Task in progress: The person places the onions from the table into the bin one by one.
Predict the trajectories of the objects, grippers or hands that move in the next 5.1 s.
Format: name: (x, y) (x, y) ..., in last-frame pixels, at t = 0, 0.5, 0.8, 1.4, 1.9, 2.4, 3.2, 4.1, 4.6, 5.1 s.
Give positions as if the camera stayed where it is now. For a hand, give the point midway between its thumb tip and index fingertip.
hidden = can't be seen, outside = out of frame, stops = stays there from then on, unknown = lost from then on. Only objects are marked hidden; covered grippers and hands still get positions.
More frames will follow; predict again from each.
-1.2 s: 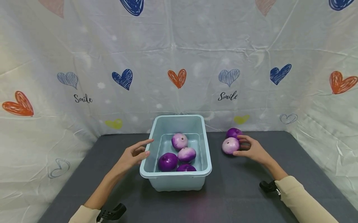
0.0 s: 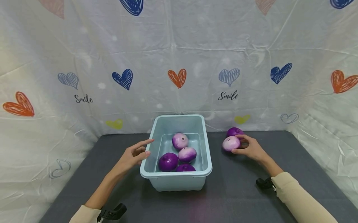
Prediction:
pale pink and purple onion: (231, 144) (239, 141) (241, 141) (236, 136) (230, 131) (220, 126) (204, 123) (195, 160) stops
right hand: (222, 142) (228, 141) (231, 140) (228, 135) (221, 130) (211, 125) (197, 123) (193, 123) (202, 123) (212, 128)

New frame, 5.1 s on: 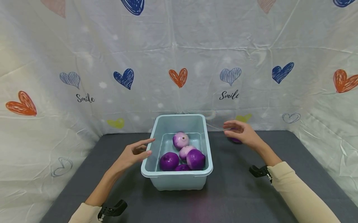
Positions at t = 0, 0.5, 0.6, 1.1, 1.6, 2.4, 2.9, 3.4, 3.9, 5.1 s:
dark purple onion: (235, 138) (235, 138) (235, 138) (235, 138) (235, 138) (237, 134) (237, 134) (242, 133) (242, 134) (228, 127)
right hand: (213, 128) (226, 130) (229, 130) (235, 132) (231, 132) (224, 132) (225, 133) (229, 132) (230, 133) (219, 126)

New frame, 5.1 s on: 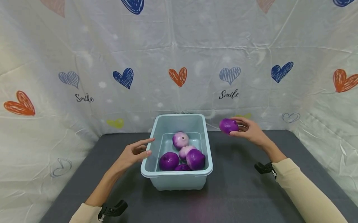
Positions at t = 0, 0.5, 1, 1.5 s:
dark purple onion: (229, 126) (217, 122) (204, 121) (196, 122)
right hand: (219, 126) (207, 122) (194, 120) (187, 121)

